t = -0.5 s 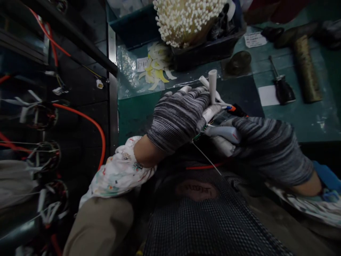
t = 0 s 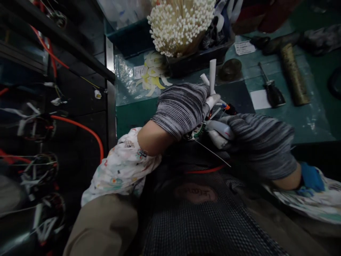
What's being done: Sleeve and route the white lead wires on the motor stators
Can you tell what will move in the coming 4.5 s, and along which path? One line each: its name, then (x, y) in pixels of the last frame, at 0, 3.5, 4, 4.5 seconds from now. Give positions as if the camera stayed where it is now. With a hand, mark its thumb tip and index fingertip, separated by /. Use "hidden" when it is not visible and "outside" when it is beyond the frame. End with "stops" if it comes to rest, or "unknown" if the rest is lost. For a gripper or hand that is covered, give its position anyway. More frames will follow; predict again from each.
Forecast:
motor stator with orange cable and white leads: (204, 122) outside outside outside
small glue bottle with nozzle: (220, 129) (231, 62) stops
right hand: (209, 129)/(216, 122) (118, 148)/(124, 140) (58, 136)/(65, 135) (60, 178)/(68, 173)

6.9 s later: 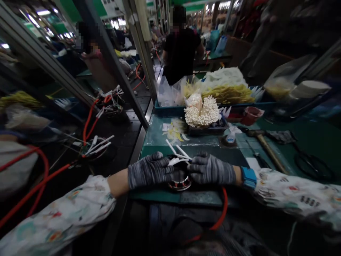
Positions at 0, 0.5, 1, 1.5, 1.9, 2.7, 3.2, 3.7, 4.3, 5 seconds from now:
motor stator with orange cable and white leads: (180, 176) (183, 178) (182, 182) (186, 185) (187, 179) (179, 173) (181, 173) (177, 175) (177, 175) (174, 176)
left hand: (167, 173)/(173, 178) (197, 179)/(195, 153) (202, 156)/(201, 151) (199, 156)/(200, 148) (221, 194)/(213, 171) (172, 140)/(166, 141) (165, 144)/(163, 143) (178, 183)/(184, 183) (177, 179)/(182, 177) (176, 172)/(184, 157)
right hand: (192, 178)/(191, 185) (217, 179)/(213, 166) (214, 179)/(212, 163) (216, 188)/(214, 186) (222, 183)/(219, 178) (198, 166)/(194, 160) (193, 171)/(188, 166) (209, 159)/(200, 153) (200, 171)/(196, 163) (171, 180)/(170, 173)

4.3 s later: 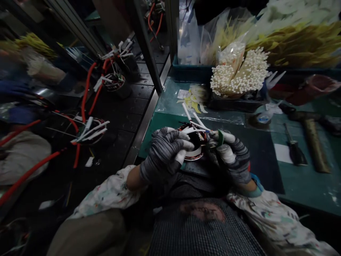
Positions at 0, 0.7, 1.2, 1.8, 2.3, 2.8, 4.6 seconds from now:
motor stator with orange cable and white leads: (192, 142) (189, 142) (195, 159) (195, 158) (194, 158) (193, 159) (217, 158)
left hand: (186, 148)/(192, 148) (186, 141)/(197, 128) (189, 184)/(198, 142) (190, 177)/(197, 142) (191, 177)/(196, 144) (190, 179)/(190, 147) (212, 169)/(216, 143)
right hand: (215, 146)/(212, 136) (179, 149)/(179, 142) (193, 175)/(183, 168) (191, 173)/(182, 167) (193, 175)/(183, 170) (194, 180)/(181, 174) (217, 169)/(209, 157)

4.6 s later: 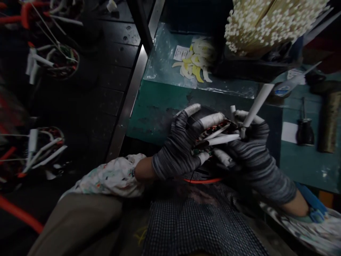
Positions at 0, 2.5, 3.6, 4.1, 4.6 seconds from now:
motor stator with orange cable and white leads: (217, 139) (191, 118) (193, 117) (192, 115) (198, 116)
thin white cable tie: hidden (191, 110) (209, 123) hidden hidden
left hand: (210, 150)/(221, 121) (204, 135)/(199, 131) (201, 135)/(202, 127) (183, 126)/(195, 125) (184, 138)/(187, 127)
right hand: (215, 149)/(208, 137) (195, 119)/(194, 119) (196, 143)/(191, 148) (202, 113)/(204, 91) (191, 75)/(197, 65)

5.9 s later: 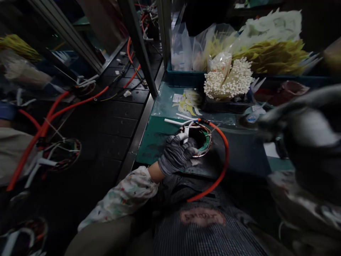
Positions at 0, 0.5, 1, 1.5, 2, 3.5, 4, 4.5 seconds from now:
motor stator with orange cable and white leads: (196, 139) (196, 140) (194, 142) (196, 142) (195, 140) (192, 136) (199, 153) (197, 154)
small glue bottle with nozzle: (254, 116) (254, 116) (254, 116) (254, 116) (254, 116) (253, 131) (215, 178) (214, 176)
thin white cable tie: (215, 127) (215, 127) (215, 127) (216, 128) (216, 127) (211, 128) (227, 173) (217, 169)
thin white cable tie: hidden (211, 163) (199, 156) (201, 153) (201, 160) hidden (204, 188) (206, 190)
left hand: (197, 161)/(196, 150) (197, 157)/(194, 151) (196, 157)/(196, 151) (199, 156)/(196, 151) (200, 158)/(197, 150) (186, 129)/(186, 120) (192, 159)/(200, 142) (191, 162)/(199, 147)
right hand: (275, 105)/(270, 112) (241, 175)/(214, 178) (198, 146)/(197, 140) (201, 146)/(199, 145) (201, 156)/(197, 154) (242, 133)/(244, 130) (210, 179)/(205, 169) (207, 176)/(204, 168)

